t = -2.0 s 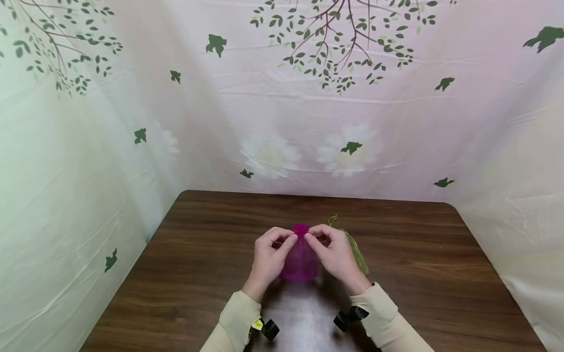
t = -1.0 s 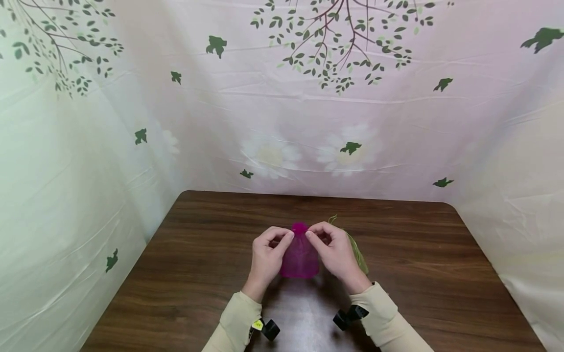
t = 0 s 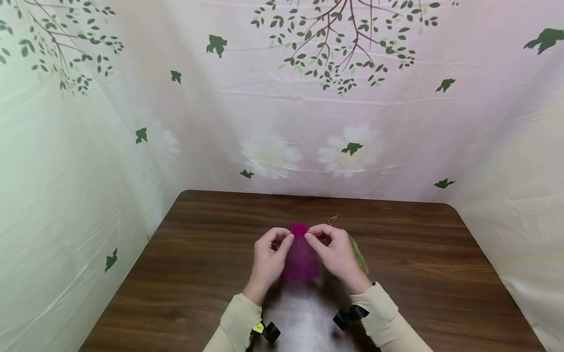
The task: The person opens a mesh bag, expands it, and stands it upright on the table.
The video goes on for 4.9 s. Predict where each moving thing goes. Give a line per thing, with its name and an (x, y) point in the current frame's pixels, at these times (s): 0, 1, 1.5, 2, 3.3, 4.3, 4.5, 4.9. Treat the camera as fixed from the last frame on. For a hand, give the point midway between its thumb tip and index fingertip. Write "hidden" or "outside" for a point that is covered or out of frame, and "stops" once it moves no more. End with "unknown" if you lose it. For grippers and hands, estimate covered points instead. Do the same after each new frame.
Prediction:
magenta mesh drawstring bag: (300, 255) (301, 253) (298, 255) (297, 253) (303, 244) stops
left hand: (296, 237) (293, 235) (293, 237) (290, 234) (292, 228) (288, 230) stops
right hand: (310, 237) (315, 233) (312, 237) (314, 235) (318, 225) (312, 232) (314, 231) (317, 228)

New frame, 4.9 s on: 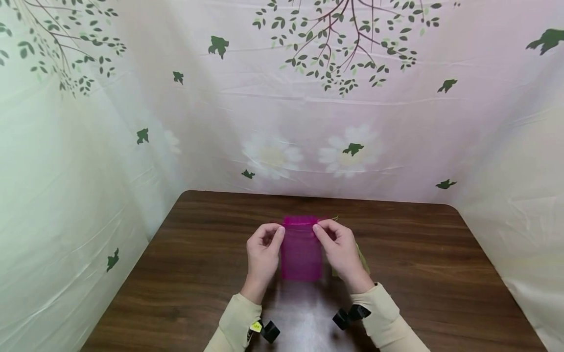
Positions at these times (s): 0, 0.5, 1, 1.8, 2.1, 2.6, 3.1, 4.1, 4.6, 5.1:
magenta mesh drawstring bag: (300, 250) (308, 245) (304, 248) (301, 233) (298, 228) (302, 219) (300, 230) stops
left hand: (287, 230) (293, 233) (289, 231) (291, 235) (288, 230) (292, 231) (290, 230) (294, 235) (296, 237) (291, 238)

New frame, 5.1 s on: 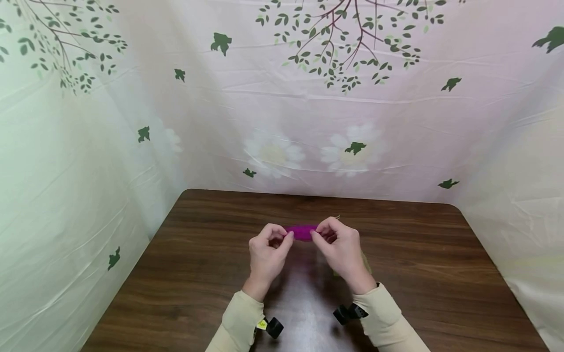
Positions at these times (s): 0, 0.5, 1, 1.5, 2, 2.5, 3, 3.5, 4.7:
magenta mesh drawstring bag: (301, 233) (300, 231) (301, 233) (300, 229) (300, 229) (299, 222) (299, 219) (297, 225) (298, 223)
left hand: (293, 237) (292, 234) (292, 232) (289, 233) (289, 235) (289, 231) stops

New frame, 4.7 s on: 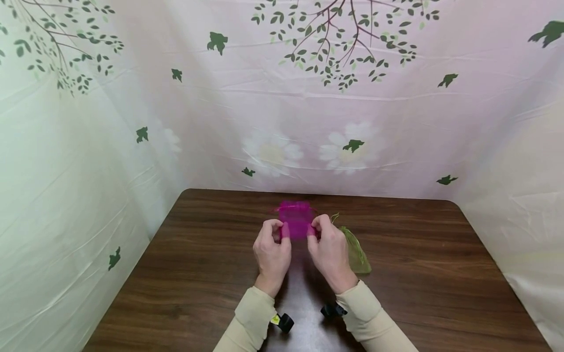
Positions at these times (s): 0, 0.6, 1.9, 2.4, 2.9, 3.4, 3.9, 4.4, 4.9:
right hand: (316, 229) (320, 232) (318, 228) (320, 227) (318, 220) (317, 220) stops

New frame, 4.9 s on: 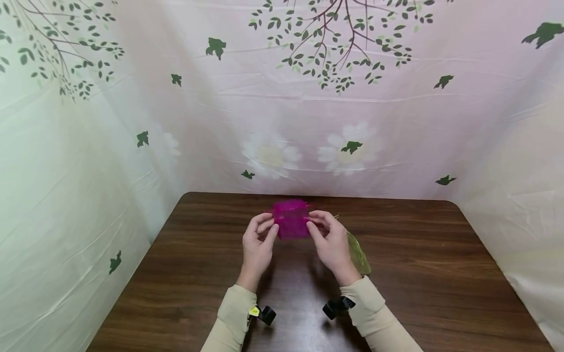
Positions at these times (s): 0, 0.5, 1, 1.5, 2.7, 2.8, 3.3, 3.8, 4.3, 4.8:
magenta mesh drawstring bag: (291, 219) (289, 228) (287, 235) (285, 237) stops
left hand: (279, 222) (278, 229) (277, 234) (276, 236) (274, 249) (273, 253) (283, 266) (315, 262) (342, 257) (347, 250)
right hand: (312, 220) (308, 230) (305, 236) (304, 239) (306, 250) (308, 252) (320, 256) (339, 247) (360, 233) (366, 235)

